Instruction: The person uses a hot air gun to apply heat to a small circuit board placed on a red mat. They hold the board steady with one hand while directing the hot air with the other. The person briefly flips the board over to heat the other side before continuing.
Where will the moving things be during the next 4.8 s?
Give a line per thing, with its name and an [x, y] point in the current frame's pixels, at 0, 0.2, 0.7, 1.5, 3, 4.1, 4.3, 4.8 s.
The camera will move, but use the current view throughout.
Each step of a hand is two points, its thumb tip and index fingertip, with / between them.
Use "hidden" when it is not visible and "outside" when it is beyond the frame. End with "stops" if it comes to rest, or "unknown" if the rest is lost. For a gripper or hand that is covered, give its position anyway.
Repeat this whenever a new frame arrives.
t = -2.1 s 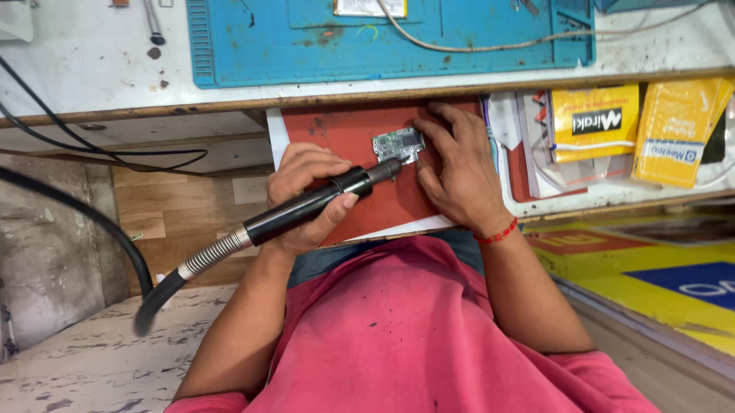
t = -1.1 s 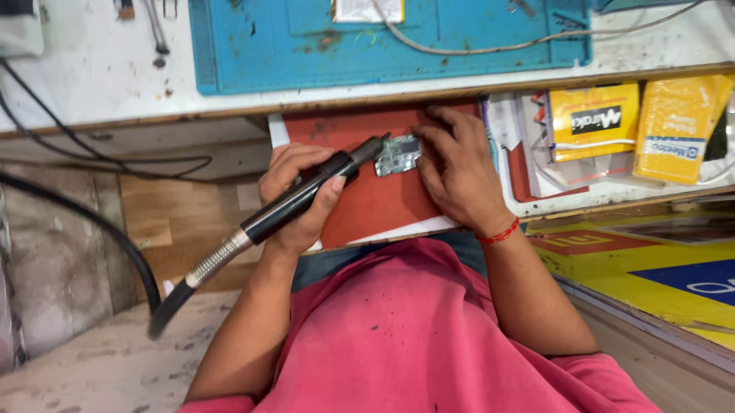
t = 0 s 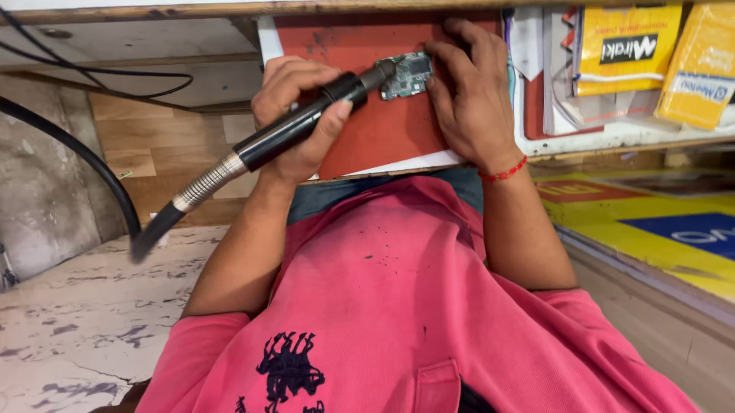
left hand: [351, 103]/[333, 79] [362, 119]/[345, 90] [353, 111]/[344, 86] [364, 123]/[352, 95] [338, 104]/[326, 88] [350, 90]/[332, 62] [350, 94]/[330, 64] [354, 100]/[337, 78]
right hand: [431, 84]/[430, 47] [433, 82]/[431, 41] [436, 82]/[433, 46] [437, 87]/[432, 48] [433, 72]/[431, 31] [437, 75]/[433, 36] [434, 77]/[432, 38] [430, 77]/[426, 34]

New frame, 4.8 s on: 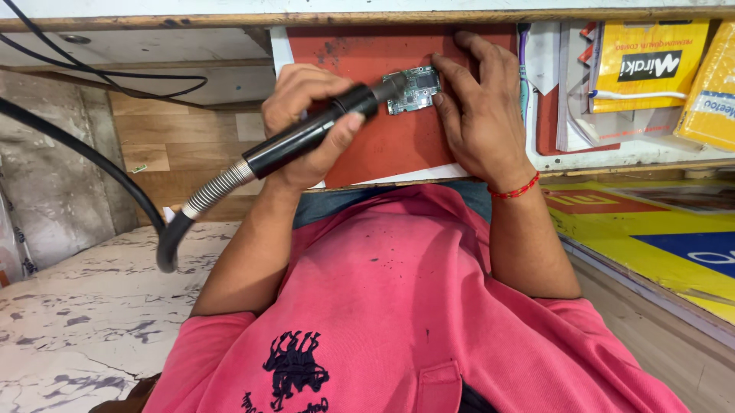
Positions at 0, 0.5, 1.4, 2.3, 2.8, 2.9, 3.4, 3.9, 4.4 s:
black hot air gun: [310, 131] [317, 142] [321, 145] [310, 149] [299, 134] [297, 128] [303, 129] [310, 135] [313, 147]
left hand: [362, 118]/[346, 96] [372, 135]/[361, 108] [374, 138]/[361, 110] [362, 137]/[352, 113] [341, 108]/[332, 92] [336, 101]/[327, 85] [349, 107]/[334, 84] [365, 125]/[349, 99] [367, 135]/[356, 108]
right hand: [437, 95]/[433, 55] [437, 93]/[433, 54] [439, 97]/[435, 59] [438, 96]/[432, 59] [420, 102]/[434, 54] [425, 106]/[437, 53] [444, 93]/[448, 46] [424, 97]/[425, 55] [423, 100]/[417, 59]

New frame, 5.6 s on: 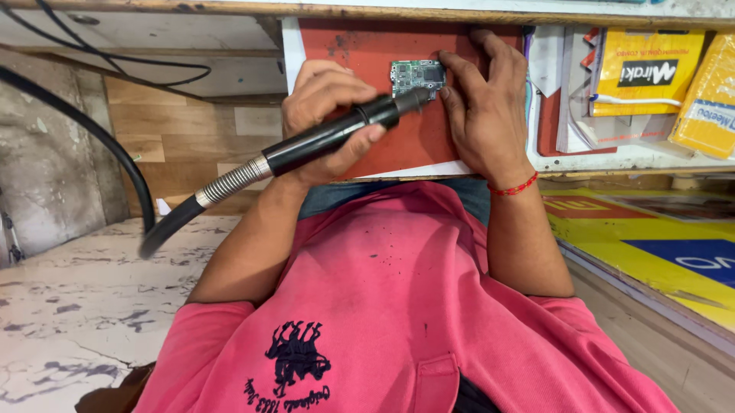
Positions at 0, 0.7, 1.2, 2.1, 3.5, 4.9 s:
black hot air gun: [331, 135] [325, 126] [304, 132] [320, 130] [271, 121] [307, 133]
left hand: [383, 131]/[369, 98] [375, 117]/[361, 93] [358, 124]/[347, 97] [375, 125]/[363, 91] [320, 105]/[325, 94] [355, 120]/[343, 96]
right hand: [437, 82]/[435, 37] [439, 84]/[439, 42] [446, 85]/[446, 49] [434, 83]/[435, 39] [421, 112]/[439, 54] [438, 102]/[427, 60]

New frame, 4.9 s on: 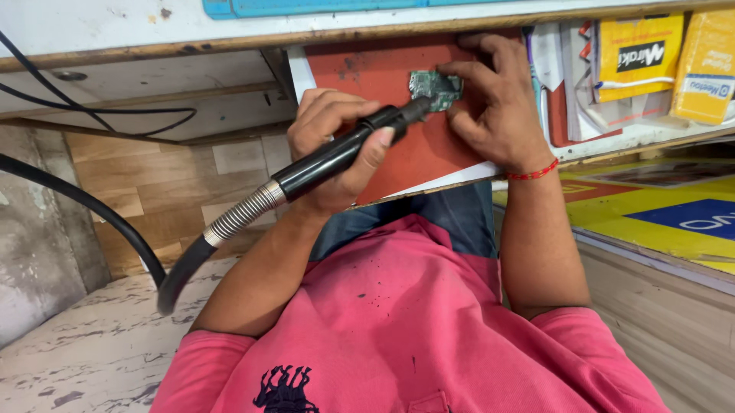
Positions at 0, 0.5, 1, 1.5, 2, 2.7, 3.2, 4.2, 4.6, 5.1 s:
black hot air gun: [340, 154] [339, 154] [315, 166] [324, 173] [326, 180] [332, 194] [325, 185] [302, 176] [313, 187] [324, 185]
small green circuit board: [435, 89] [423, 98] [420, 92] [411, 88] [408, 85] [405, 89] [402, 80] [403, 85] [404, 93] [412, 100]
left hand: [389, 134]/[373, 111] [385, 130]/[369, 112] [345, 131]/[329, 116] [375, 146]/[350, 125] [373, 153]/[354, 131] [382, 168]/[363, 143] [372, 152]/[346, 131] [344, 146]/[323, 128] [359, 162]/[343, 146] [366, 152]/[344, 132]
right hand: [459, 104]/[444, 64] [454, 108]/[433, 82] [449, 109]/[418, 70] [437, 99]/[406, 61] [437, 100]/[404, 61] [431, 102]/[400, 64] [429, 100]/[398, 61] [425, 101]/[399, 64] [424, 110]/[411, 71] [433, 119]/[413, 78]

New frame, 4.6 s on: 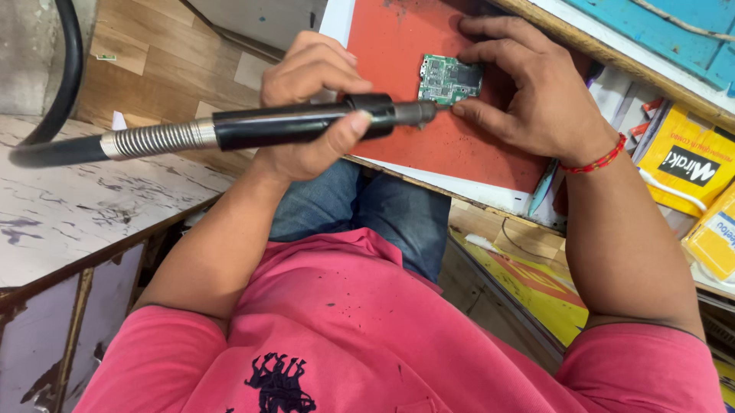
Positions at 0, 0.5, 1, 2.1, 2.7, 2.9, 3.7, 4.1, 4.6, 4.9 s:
black hot air gun: [303, 123] [315, 126] [322, 114] [313, 128] [313, 114] [315, 119] [324, 129] [332, 126] [339, 134] [335, 133]
small green circuit board: [450, 80] [455, 92] [458, 89] [452, 82] [456, 81] [454, 83] [451, 88] [447, 96] stops
left hand: [365, 123]/[358, 96] [379, 114]/[366, 81] [383, 103]/[366, 71] [375, 123]/[365, 92] [377, 107]/[362, 76] [381, 114]/[363, 81] [389, 134]/[375, 97] [399, 131]/[382, 83] [405, 149]/[392, 100] [401, 132]/[386, 92]
right hand: [462, 110]/[470, 60] [465, 124]/[467, 69] [473, 120]/[467, 67] [466, 114]/[468, 60] [472, 107]/[477, 58] [470, 112]/[474, 62] [480, 113]/[469, 62] [478, 111]/[470, 66] [479, 113]/[474, 74] [479, 115]/[473, 75]

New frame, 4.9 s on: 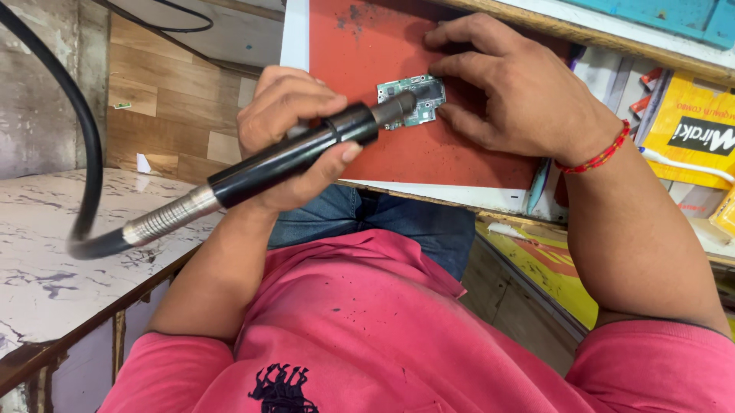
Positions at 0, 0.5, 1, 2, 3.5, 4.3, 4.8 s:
black hot air gun: [293, 157] [292, 148] [302, 160] [290, 166] [286, 153] [288, 157] [286, 140]
small green circuit board: [411, 100] [413, 100] [414, 95] [424, 90] [420, 87] [421, 90] [417, 95]
left hand: [360, 145]/[339, 106] [359, 136]/[339, 93] [367, 158]/[350, 115] [352, 150]/[337, 120] [351, 135]/[333, 106] [357, 145]/[341, 113] [349, 122]/[330, 90]

